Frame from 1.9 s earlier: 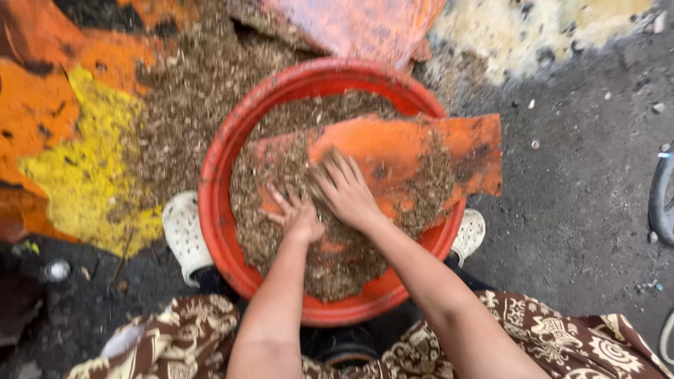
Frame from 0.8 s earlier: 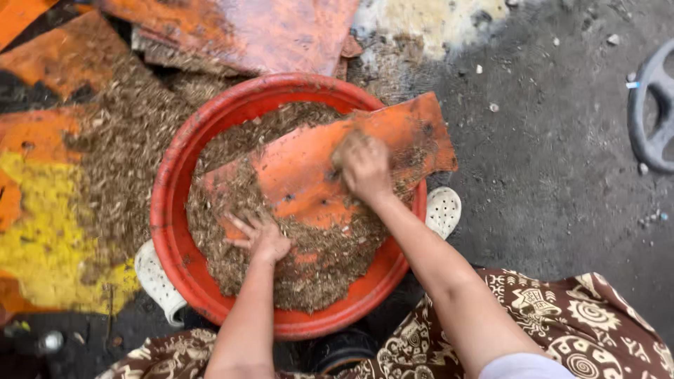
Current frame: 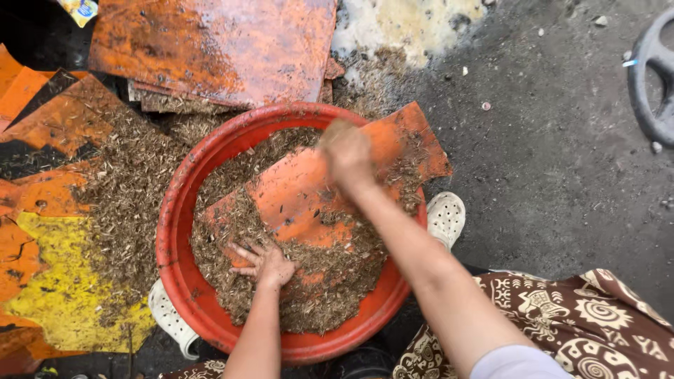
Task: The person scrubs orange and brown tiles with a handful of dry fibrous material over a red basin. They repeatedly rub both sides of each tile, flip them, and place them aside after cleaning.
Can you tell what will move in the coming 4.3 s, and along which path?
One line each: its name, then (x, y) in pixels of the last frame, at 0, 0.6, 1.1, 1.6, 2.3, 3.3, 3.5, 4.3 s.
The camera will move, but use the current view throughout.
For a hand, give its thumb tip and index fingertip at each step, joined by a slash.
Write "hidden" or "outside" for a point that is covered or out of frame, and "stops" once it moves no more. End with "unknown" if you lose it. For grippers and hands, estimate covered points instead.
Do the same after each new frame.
orange tile with jagged edge: (321, 197) (317, 197) (318, 192) (324, 187) (321, 190) (327, 184) (321, 184) (317, 183)
handful of brown fibrous material: (338, 137) (392, 167) (416, 119) (423, 137) (353, 128) (430, 160) (434, 154) (395, 114)
left hand: (301, 264)/(267, 244) (297, 266)/(275, 259) (299, 261)/(266, 243) (302, 262)/(271, 246) (304, 264)/(266, 244) (298, 256)/(269, 244) (292, 259)/(254, 238) (297, 259)/(256, 236)
right hand: (335, 151)/(332, 145) (382, 169)/(381, 168) (402, 129)/(402, 123) (407, 139)/(408, 129) (346, 143)/(343, 133) (424, 160)/(413, 154) (435, 152)/(422, 156) (383, 128)/(387, 110)

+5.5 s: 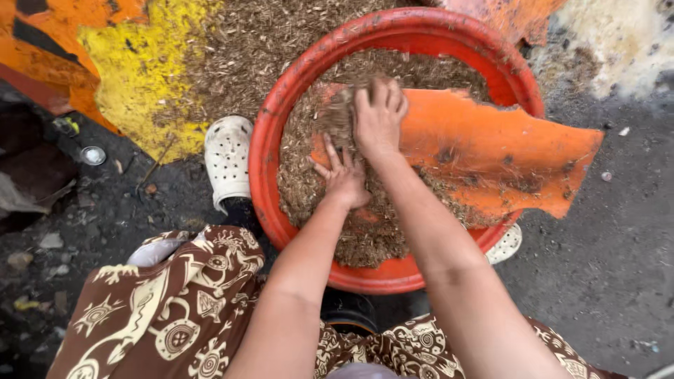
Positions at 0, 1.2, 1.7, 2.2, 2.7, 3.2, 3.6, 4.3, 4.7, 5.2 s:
orange tile with jagged edge: (453, 156) (458, 153) (445, 131) (463, 138) (460, 142) (460, 148) (470, 156) (470, 156) (468, 158) (506, 190)
handful of brown fibrous material: (356, 108) (514, 185) (523, 174) (451, 203) (458, 209) (454, 204) (412, 126) (426, 154) (454, 171) (461, 194)
left hand: (357, 200)/(355, 157) (384, 198)/(367, 134) (374, 186)/(353, 139) (387, 185)/(366, 127) (390, 192)/(371, 131) (388, 200)/(367, 134) (380, 199)/(366, 141) (386, 199)/(365, 143) (386, 203)/(373, 151) (505, 249)/(505, 197)
right hand: (363, 117)/(362, 98) (497, 182)/(505, 166) (489, 190)/(492, 182) (463, 208)/(461, 201) (462, 222)/(470, 208) (451, 224)/(451, 209) (406, 155)/(407, 127) (421, 177)/(420, 147) (578, 168)/(623, 156) (655, 197)/(643, 191)

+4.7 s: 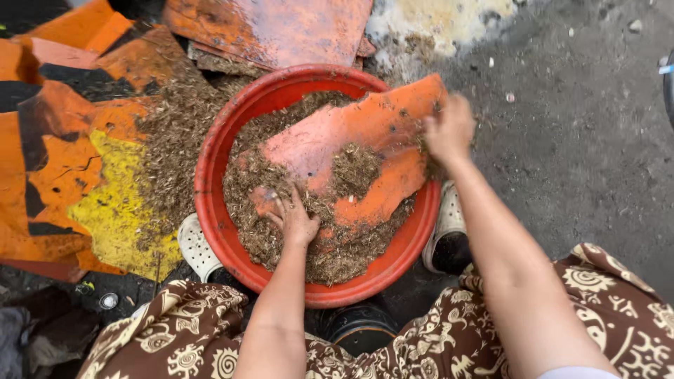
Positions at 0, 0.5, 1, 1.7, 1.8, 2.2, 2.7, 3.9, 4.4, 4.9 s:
orange tile with jagged edge: (353, 156) (370, 160) (354, 167) (365, 168) (367, 179) (366, 180) (460, 149) (346, 170) (256, 156) (273, 27)
handful of brown fibrous material: (355, 169) (341, 178) (249, 188) (323, 216) (326, 223) (326, 223) hidden hidden hidden hidden
left hand: (321, 219)/(289, 187) (386, 198)/(362, 163) (291, 196)/(274, 179) (312, 201)/(292, 186) (301, 214)/(278, 199) (270, 245)/(256, 248) (312, 241)/(292, 230) (351, 245)/(308, 211) (218, 183)/(194, 169) outside
right hand: (427, 121)/(448, 98) (464, 111)/(465, 111) (445, 123)/(461, 113) (377, 217)/(375, 216) (384, 211)/(379, 207) (394, 201)/(390, 196) (448, 205)/(453, 225) (378, 206)/(371, 193) (318, 237)/(314, 223) (386, 158)/(381, 149)

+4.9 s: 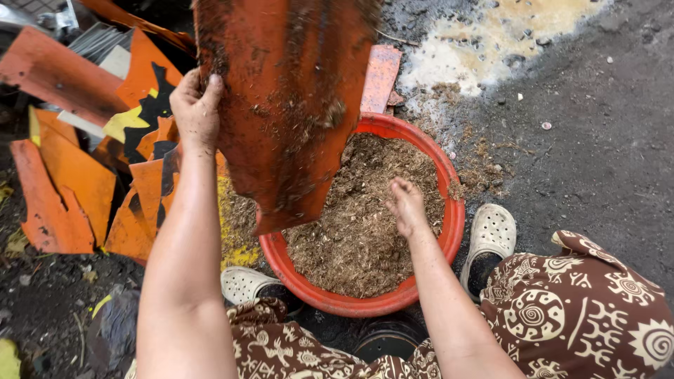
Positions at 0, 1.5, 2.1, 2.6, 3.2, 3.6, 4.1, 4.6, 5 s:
orange tile with jagged edge: (286, 95) (312, 202) (307, 197) (309, 194) (310, 197) (300, 219) (302, 225) stops
handful of brown fibrous material: hidden hidden (410, 182) (400, 199) (424, 196) (428, 199) (391, 213) (325, 201) (336, 184)
left hand: (217, 80)/(215, 70) (331, 248)/(296, 212) (333, 259)/(301, 211) (332, 256)/(303, 209) (323, 251)/(343, 228) (317, 269)/(340, 251) (324, 284)/(314, 231) (327, 280)/(316, 233) (324, 277)/(317, 232)
right hand: (393, 185)/(392, 180) (380, 279)/(413, 252) (404, 200)/(418, 180) (391, 211)/(392, 204) (421, 223)/(415, 197) (430, 212)/(436, 198) (384, 222)/(391, 199) (332, 208)/(324, 193) (333, 189)/(338, 190)

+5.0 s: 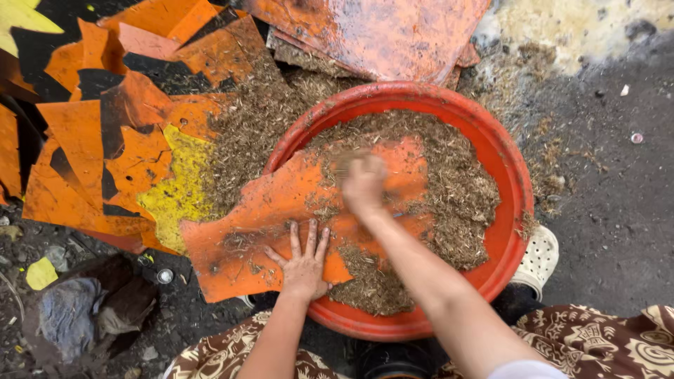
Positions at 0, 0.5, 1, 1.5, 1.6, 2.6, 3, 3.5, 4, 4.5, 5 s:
orange tile with jagged edge: (311, 216) (312, 211) (309, 211) (307, 211) (309, 206) (310, 213) (308, 205) (313, 207) (306, 211) (310, 225) (319, 237)
handful of brown fibrous material: (356, 165) (345, 149) (331, 147) (348, 145) (321, 148) (435, 195) (409, 164) (318, 150) (308, 158) (385, 219) (450, 250)
left hand: (333, 289)/(326, 229) (333, 285)/(327, 225) (334, 283)/(326, 225) (332, 282)/(325, 225) (330, 283)/(325, 225) (332, 287)/(326, 227) (332, 286)/(325, 227) (334, 283)/(323, 224) (318, 270)/(330, 221) (320, 268)/(338, 227) (330, 300)/(333, 242)
right hand: (349, 167)/(355, 170) (336, 144)/(340, 145) (333, 141)/(334, 148) (343, 137)/(341, 136) (318, 145)/(321, 143) (415, 184)/(418, 191) (395, 167)/(398, 169) (324, 157)/(323, 144) (308, 167)/(303, 163) (378, 218)/(378, 219) (437, 254)/(444, 245)

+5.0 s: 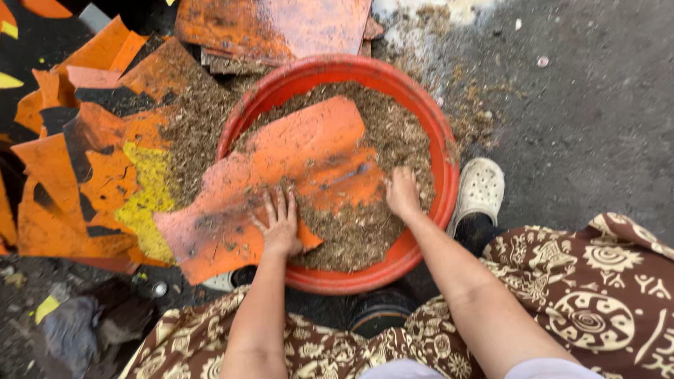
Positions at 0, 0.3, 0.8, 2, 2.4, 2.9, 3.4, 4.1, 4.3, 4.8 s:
orange tile with jagged edge: (276, 189) (270, 186) (267, 186) (276, 172) (282, 168) (281, 176) (283, 176) (273, 176) (272, 174) (272, 169)
handful of brown fibrous material: (400, 179) (409, 136) (379, 128) (348, 169) (278, 172) (389, 167) (361, 128) (372, 134) (309, 169) (356, 163)
left hand: (300, 245)/(288, 191) (306, 233)/(295, 222) (262, 247)/(239, 256) (310, 226)/(272, 195) (282, 200)/(251, 189) (308, 227)/(259, 191) (308, 224)/(262, 188) (303, 220)/(261, 185) stops
right hand: (389, 185)/(394, 176) (405, 146)/(413, 126) (363, 136)/(387, 106) (343, 178)/(343, 163) (284, 183)/(277, 171) (375, 163)/(386, 146) (353, 134)/(354, 124) (349, 135)/(363, 117) (299, 180)/(301, 161) (340, 179)/(343, 173)

